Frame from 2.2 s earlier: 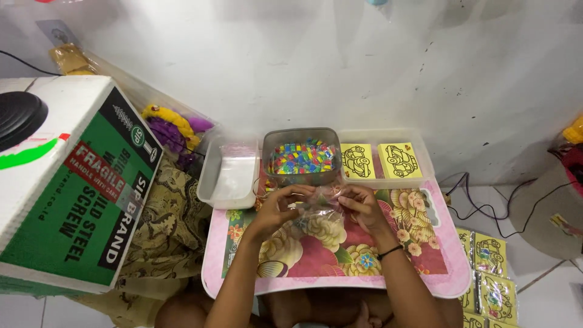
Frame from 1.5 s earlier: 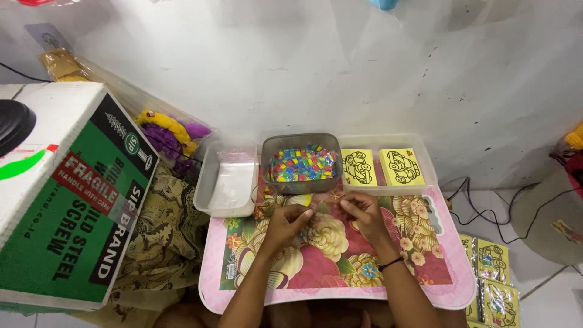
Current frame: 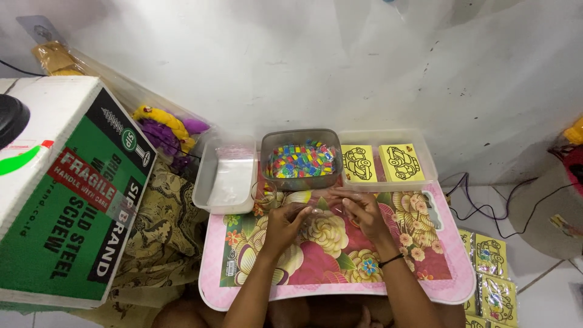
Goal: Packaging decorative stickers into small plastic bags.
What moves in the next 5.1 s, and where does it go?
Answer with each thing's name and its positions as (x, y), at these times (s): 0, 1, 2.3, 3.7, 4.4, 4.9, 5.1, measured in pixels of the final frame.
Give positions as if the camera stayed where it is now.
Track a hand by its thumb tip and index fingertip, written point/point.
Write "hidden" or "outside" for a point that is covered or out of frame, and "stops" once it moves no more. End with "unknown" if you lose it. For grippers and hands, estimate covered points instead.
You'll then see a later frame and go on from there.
clear plastic bag: (319, 203) (307, 197) (307, 190) (312, 202) (321, 207) (326, 206) (329, 207)
yellow car picture card: (401, 162) (401, 162) (392, 151) (371, 204) (369, 199) (356, 201) (355, 207)
left hand: (310, 210)/(311, 208) (301, 203)/(306, 211) (296, 200)/(304, 209) (298, 207)/(304, 216) (309, 214)/(311, 220) (313, 217)/(315, 213) (314, 218)/(317, 214)
right hand: (344, 201)/(333, 191) (396, 154)/(397, 155) (388, 164)/(393, 161) (380, 202)/(383, 179) (384, 197)/(392, 186) (373, 205)/(377, 184) (361, 208)/(365, 194)

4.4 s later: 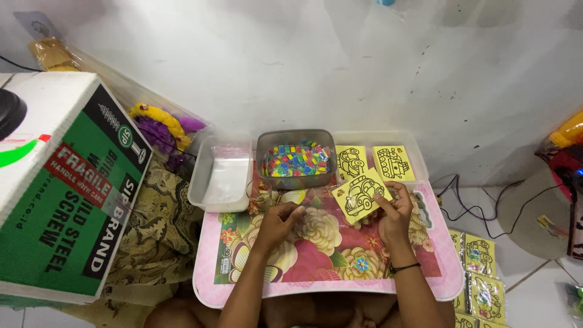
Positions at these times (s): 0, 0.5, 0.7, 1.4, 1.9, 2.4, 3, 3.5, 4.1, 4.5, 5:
clear plastic bag: (314, 203) (319, 203) (322, 204) (327, 205) (330, 205) (326, 208) (325, 209) (325, 209) (323, 206) (320, 206) (313, 206)
yellow car picture card: (362, 196) (349, 198) (348, 204) (333, 207) (322, 206) (314, 210) (313, 210) (313, 210) (309, 207) stops
right hand: (376, 195)/(384, 184) (366, 203)/(369, 182) (354, 205)/(358, 192) (356, 207)/(359, 196) (354, 208)/(350, 198) (349, 217)/(342, 207) (354, 209)/(349, 203) (348, 217)/(342, 207) (363, 199)/(358, 196) (371, 184)/(366, 182) (269, 160)/(276, 162)

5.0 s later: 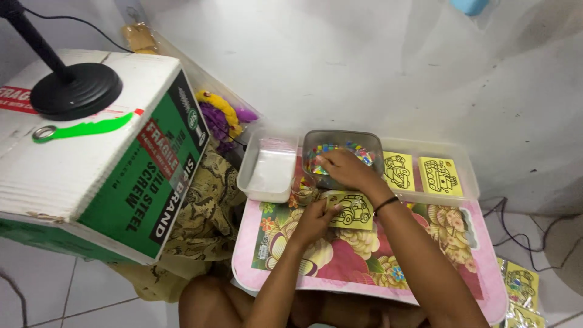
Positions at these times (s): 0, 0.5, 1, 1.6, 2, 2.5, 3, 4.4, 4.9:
clear plastic bag: (353, 210) (354, 211) (356, 210) (359, 209) (362, 212) (363, 216) (364, 217) (365, 221) (365, 221)
small multicolored packet: hidden (320, 161) (332, 155) (411, 201) (372, 214) (356, 211) (348, 208) (344, 210) (344, 210)
left hand: (340, 206)/(341, 208) (344, 206)/(343, 208) (341, 206)/(340, 207) (335, 202)/(339, 203) (338, 207)/(341, 208) (340, 210)/(342, 213) (346, 215)/(345, 216) (346, 215)/(343, 220) (348, 218)/(340, 226)
right hand: (318, 160)/(322, 162) (321, 161)/(321, 157) (337, 156)/(339, 151) (423, 203)/(420, 196) (383, 213)/(380, 208) (373, 213)/(383, 204) (366, 210)/(370, 202) (358, 216)/(365, 215) (359, 216)/(360, 211)

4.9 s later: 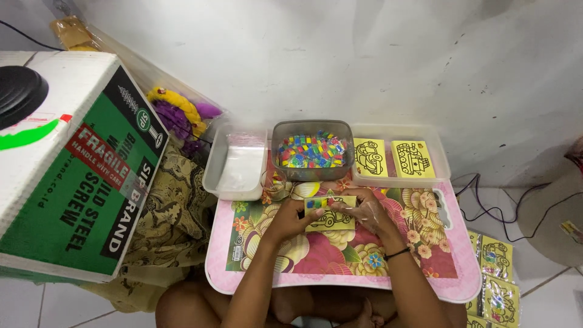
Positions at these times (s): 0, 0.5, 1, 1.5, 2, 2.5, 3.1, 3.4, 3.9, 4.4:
clear plastic bag: (341, 212) (341, 211) (341, 211) (340, 211) (337, 204) (323, 218) (326, 215) stops
left hand: (322, 212)/(316, 219) (321, 207)/(313, 218) (321, 208)/(314, 217) (320, 206)/(311, 220) (315, 203)/(308, 217) (307, 208)/(310, 205) (318, 210)/(319, 205) (318, 209)/(318, 210) (313, 208)/(313, 197) (312, 206)/(310, 195)
right hand: (334, 207)/(336, 201) (334, 206)/(335, 202) (337, 202)/(338, 198) (337, 200)/(336, 201) (391, 184)/(386, 189) (279, 196)/(279, 182) (277, 203)/(274, 194) (277, 201)/(273, 191) (277, 194)/(275, 188) (275, 192)/(275, 191)

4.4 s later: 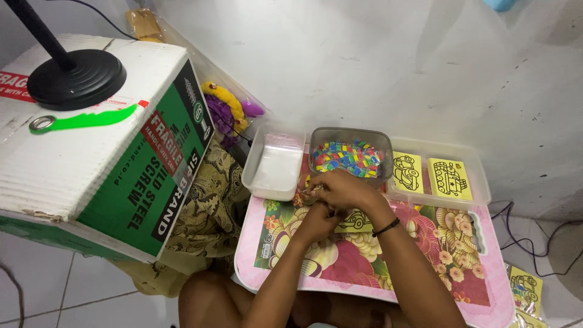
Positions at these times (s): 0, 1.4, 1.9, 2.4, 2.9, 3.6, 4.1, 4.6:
clear plastic bag: (356, 221) (367, 213) stops
left hand: (345, 213)/(342, 202) (344, 209)/(343, 220) (343, 207)/(344, 216) (345, 207)/(344, 217) stops
right hand: (312, 194)/(311, 193) (423, 200)/(424, 205) (411, 211)/(414, 211) (419, 209)/(423, 205) (415, 211)/(420, 207) (418, 211)/(420, 209) (419, 210)/(422, 207) (413, 211)/(418, 206)

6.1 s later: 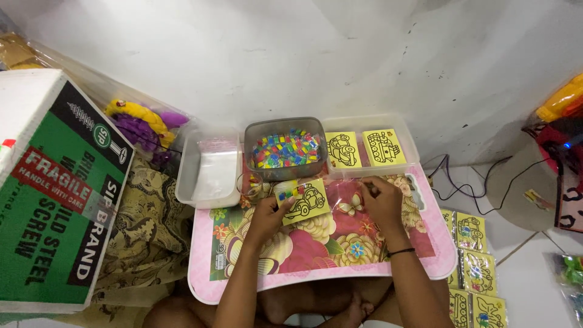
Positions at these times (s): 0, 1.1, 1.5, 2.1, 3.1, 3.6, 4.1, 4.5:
thin wooden stick: (353, 182) (346, 184) (342, 189) (341, 193) hidden hidden hidden hidden
left hand: (293, 199)/(296, 206) (290, 198)/(292, 210) (290, 198)/(292, 210) (293, 203)/(294, 213) (302, 218)/(301, 214) (301, 214)/(300, 212) stops
right hand: (362, 183)/(364, 180) (353, 189)/(352, 183) (354, 192)/(350, 184) (351, 193)/(348, 187) (331, 208)/(329, 205) (336, 206)/(333, 202) (333, 207)/(328, 207) (330, 214)/(319, 214)

